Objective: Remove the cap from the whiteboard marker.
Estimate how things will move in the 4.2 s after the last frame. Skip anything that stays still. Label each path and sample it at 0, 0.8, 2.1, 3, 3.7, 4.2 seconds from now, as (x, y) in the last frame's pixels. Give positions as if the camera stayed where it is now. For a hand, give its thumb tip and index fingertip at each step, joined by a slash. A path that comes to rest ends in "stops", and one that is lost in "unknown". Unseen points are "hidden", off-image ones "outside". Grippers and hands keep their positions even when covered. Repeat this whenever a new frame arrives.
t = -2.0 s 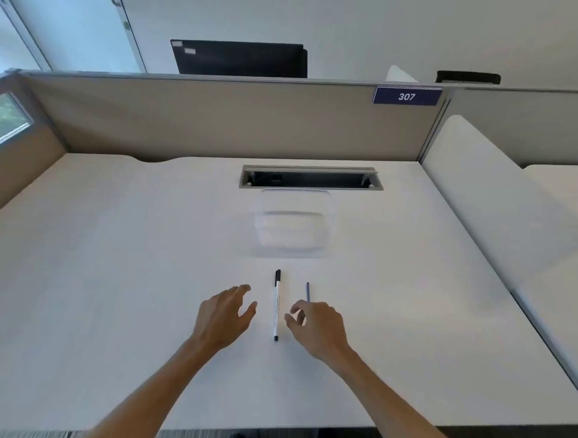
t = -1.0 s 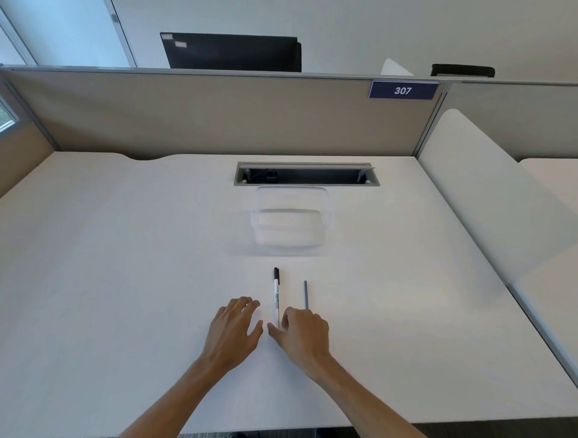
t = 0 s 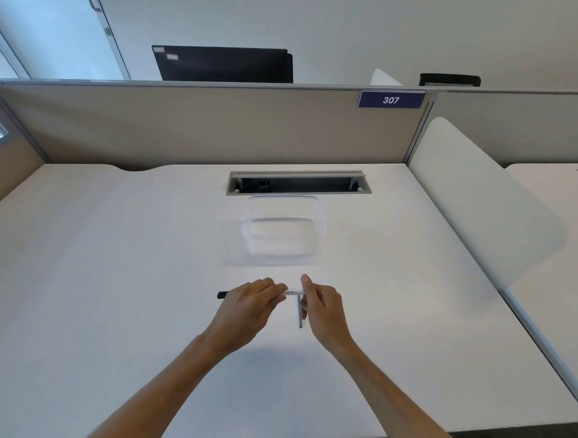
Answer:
white marker with black cap: (264, 294) (275, 282) (273, 256) (273, 248) (270, 248) (259, 245)
left hand: (281, 294)/(284, 290) (293, 284)/(292, 296) (298, 261)/(293, 260) (293, 249)/(290, 258) (287, 246)/(278, 262) (281, 245)/(277, 245)
right hand: (306, 275)/(311, 312) (314, 249)/(328, 281) (312, 228)/(323, 267) (316, 222)/(319, 254) (310, 233)/(309, 255) (307, 234)/(305, 265)

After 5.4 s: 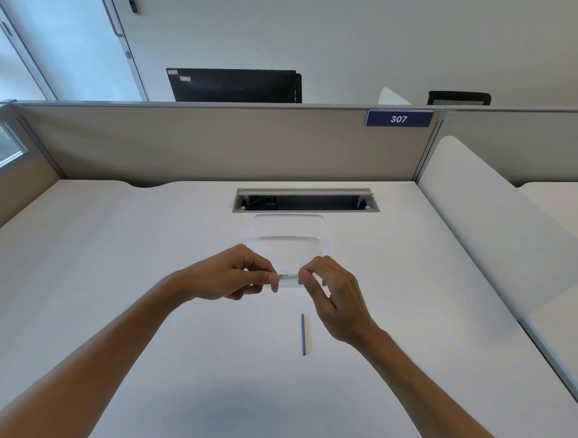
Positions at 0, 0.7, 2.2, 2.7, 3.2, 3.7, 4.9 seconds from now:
white marker with black cap: (269, 277) (260, 268) (251, 265) stops
left hand: (280, 277)/(274, 293) (283, 269)/(274, 279) (277, 269)/(272, 268) (278, 270)/(273, 270) (278, 269)/(272, 269) (278, 269)/(273, 268) (282, 272)/(279, 269)
right hand: (306, 268)/(303, 281) (308, 259)/(309, 286) (307, 258)/(303, 269) (305, 269)/(302, 268) (305, 262)/(301, 279) (306, 261)/(302, 274) (304, 243)/(319, 285)

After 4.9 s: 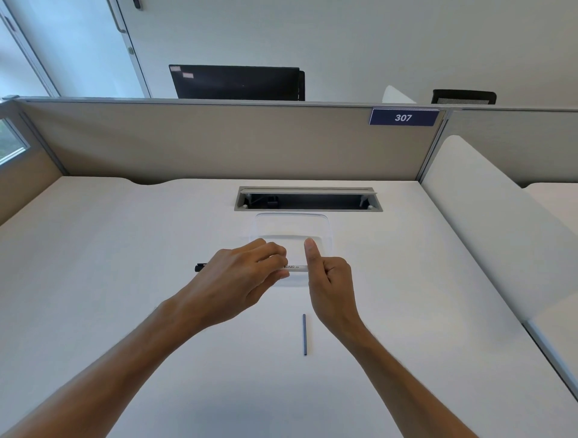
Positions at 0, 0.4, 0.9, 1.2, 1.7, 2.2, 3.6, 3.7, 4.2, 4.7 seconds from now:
white marker with black cap: (256, 268) (253, 269) (264, 271) (263, 268) (252, 257) (247, 257) stops
left hand: (285, 273)/(282, 269) (291, 274)/(309, 261) (287, 269)/(313, 261) (291, 273)/(292, 273) (283, 263)/(276, 262) (274, 262)/(273, 260) (274, 265)/(269, 265) stops
right hand: (307, 243)/(322, 287) (308, 245)/(318, 287) (307, 244)/(325, 281) (306, 242)/(316, 276) (306, 248)/(305, 273) (302, 261)/(303, 262) (311, 256)/(309, 266) (310, 255)/(308, 274) (306, 267)/(307, 267) (310, 252)/(302, 275)

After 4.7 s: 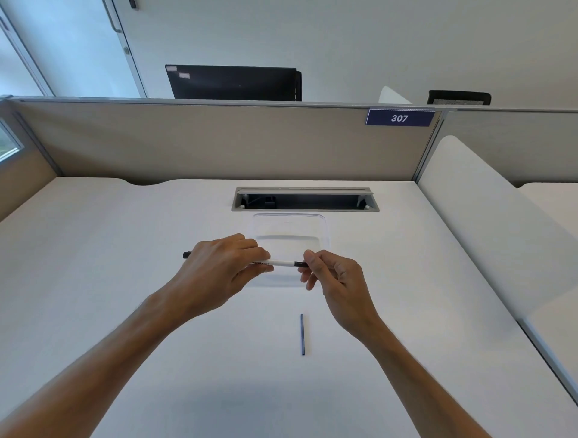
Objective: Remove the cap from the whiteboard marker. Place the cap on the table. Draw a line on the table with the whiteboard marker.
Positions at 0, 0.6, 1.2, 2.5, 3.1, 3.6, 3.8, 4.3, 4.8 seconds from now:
white marker with black cap: (244, 261) (240, 258) (240, 260) (228, 283) (223, 282) (234, 288) (244, 284) (261, 293) (278, 280)
short black marker end plug: (301, 265) (296, 263) (298, 267) (280, 322) (277, 326) hidden hidden hidden (274, 328)
left hand: (269, 263)/(265, 264) (265, 261)/(263, 262) (264, 263)/(263, 265) (251, 285)/(253, 280) (247, 283)/(249, 280) (250, 286)/(251, 286) (258, 278)/(261, 288) (264, 263)/(267, 277) (256, 275)/(259, 281)
right hand: (308, 252)/(300, 274) (303, 266)/(301, 267) (309, 270)/(308, 273) (282, 325)/(285, 333) (275, 345)/(283, 352) (271, 322)/(273, 322) (260, 311)/(251, 306) (269, 298)/(254, 306) (296, 285)/(295, 286)

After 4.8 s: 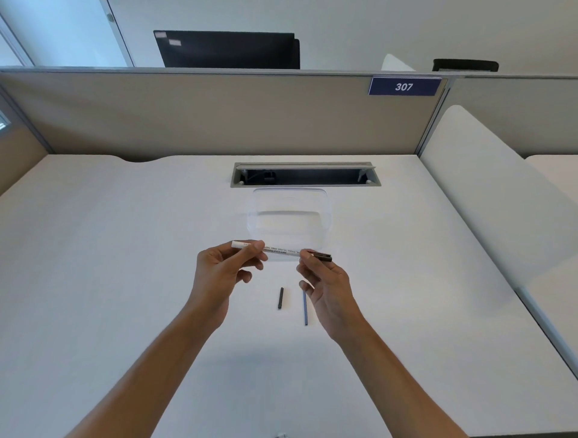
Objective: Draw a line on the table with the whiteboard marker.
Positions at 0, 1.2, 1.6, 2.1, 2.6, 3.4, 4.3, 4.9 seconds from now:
white marker with black cap: (282, 251) (264, 288) (266, 281) (263, 288) (261, 286) (264, 265) (266, 267) (282, 238)
thin blue ink refill: hidden hidden hidden hidden hidden hidden (256, 294) (260, 281)
left hand: (260, 246)/(263, 252) (225, 318)/(218, 300) stops
right hand: (300, 256)/(299, 257) (263, 291)/(263, 291) (264, 287)/(263, 289) (262, 292)/(262, 293) (259, 292)/(259, 292) (262, 272)/(262, 274) (265, 272)/(266, 271) (276, 247)/(276, 248)

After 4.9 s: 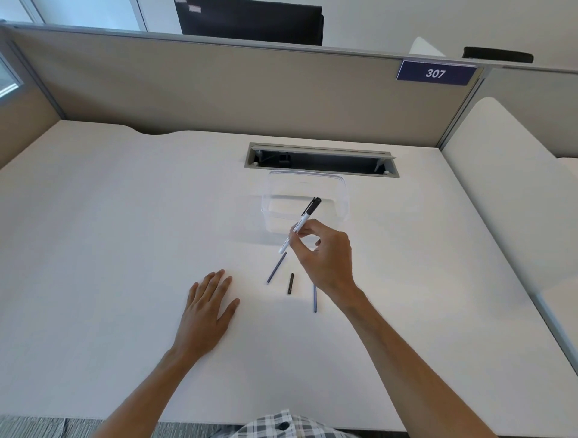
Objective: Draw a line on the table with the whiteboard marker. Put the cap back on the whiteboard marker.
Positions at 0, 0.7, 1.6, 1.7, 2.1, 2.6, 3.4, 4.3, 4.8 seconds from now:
white marker with black cap: (300, 224) (286, 243) (271, 276) (268, 279) (242, 285) (238, 285) (244, 256) (253, 289) (254, 297)
thin blue ink refill: (276, 267) (276, 267) (276, 267) (276, 267) (270, 271) (270, 264) (301, 217) stops
thin blue ink refill: (315, 297) (315, 297) (315, 297) (315, 297) (315, 297) (315, 297) (315, 297) (316, 292) (312, 286)
left hand: (235, 300)/(228, 279) (248, 279)/(241, 263) (263, 279)/(265, 273) (262, 281)/(262, 278) (236, 286)/(237, 289) (232, 284)/(233, 288) (238, 257)/(240, 260) (250, 292)/(254, 293) (250, 299)/(254, 299)
right hand: (293, 232)/(294, 233) (295, 255)/(291, 256) (281, 278)/(280, 279) (278, 276)/(275, 280) (283, 267)/(271, 262) (274, 259)/(272, 261) (304, 193)/(303, 192) (319, 290)/(320, 290) (317, 290)/(317, 295)

